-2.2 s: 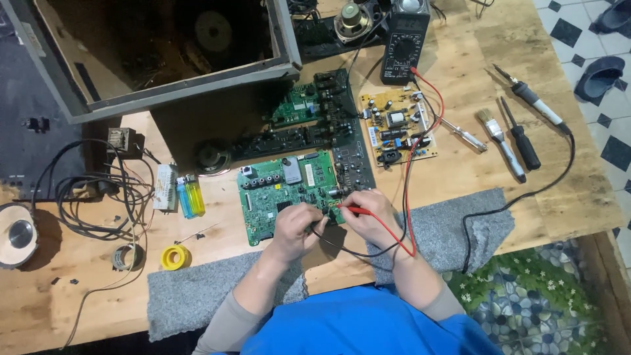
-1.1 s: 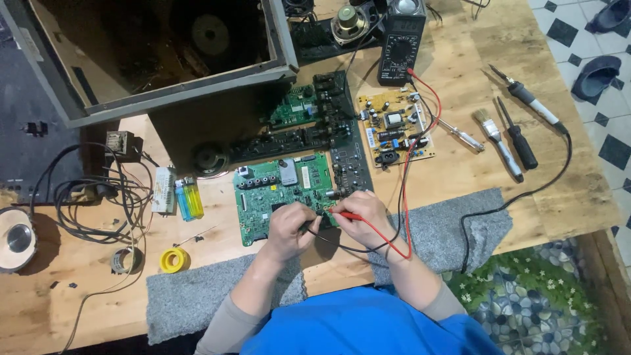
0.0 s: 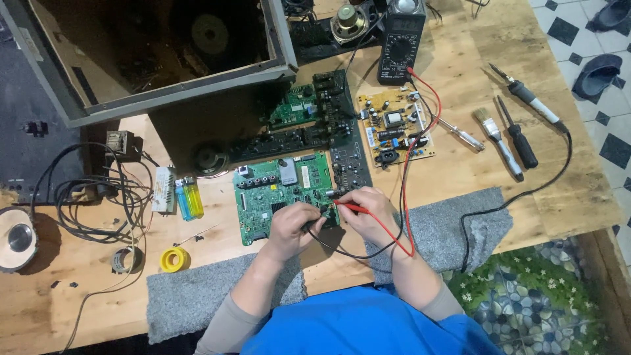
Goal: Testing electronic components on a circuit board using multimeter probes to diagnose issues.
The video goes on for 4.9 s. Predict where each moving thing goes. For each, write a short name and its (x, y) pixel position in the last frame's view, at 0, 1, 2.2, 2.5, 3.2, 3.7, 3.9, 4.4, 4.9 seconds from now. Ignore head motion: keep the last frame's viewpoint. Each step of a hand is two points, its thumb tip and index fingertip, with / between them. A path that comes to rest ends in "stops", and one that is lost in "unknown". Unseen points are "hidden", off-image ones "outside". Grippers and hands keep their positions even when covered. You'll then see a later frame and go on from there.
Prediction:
red multimeter probe: (354, 207) (350, 210) (352, 209) (351, 208) (347, 209) (359, 211) (363, 211) (356, 211) (363, 198)
black multimeter probe: (313, 221) (314, 221) (317, 220) (316, 220) (314, 219) (304, 228) (313, 235) (307, 221) (300, 207)
left hand: (325, 218)/(320, 220) (327, 218)/(320, 220) (327, 219)/(322, 221) (325, 217)/(320, 218) (324, 216)/(319, 218) (320, 222)/(315, 224) (326, 231)/(321, 232) (322, 218)/(319, 217) (311, 209)/(311, 204)
right hand: (338, 206)/(339, 203) (337, 208)/(336, 205) (337, 207)/(336, 204) (338, 206)/(336, 203) (335, 207)/(333, 203) (335, 206)/(341, 208) (337, 205)/(345, 212) (332, 209)/(338, 210) (350, 195)/(347, 193)

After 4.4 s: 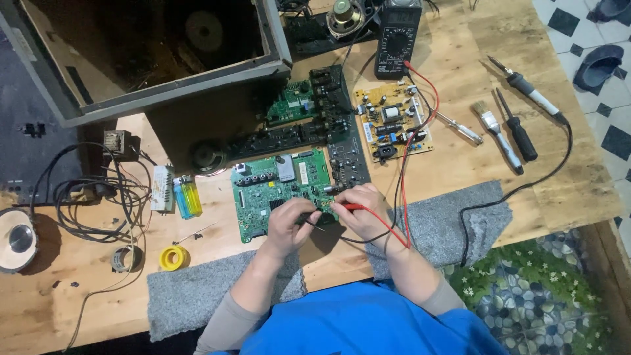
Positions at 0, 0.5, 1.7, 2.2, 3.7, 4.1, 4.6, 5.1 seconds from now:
red multimeter probe: (353, 206) (360, 193) (337, 155) (334, 154) (329, 162) stops
black multimeter probe: (305, 217) (297, 202) (281, 171) (290, 172) (284, 170) (286, 171) (296, 173) (303, 175)
left hand: (319, 213)/(316, 212) (308, 204)/(307, 200) (294, 163)/(292, 160) (300, 164)/(299, 165) (294, 163)/(294, 164) (295, 163)/(295, 164) (304, 167)/(303, 167) (311, 172)/(309, 171)
right hand: (330, 204)/(336, 205) (348, 190)/(344, 188) (327, 144)/(332, 158) (322, 144)/(326, 157) (314, 158)/(322, 162) stops

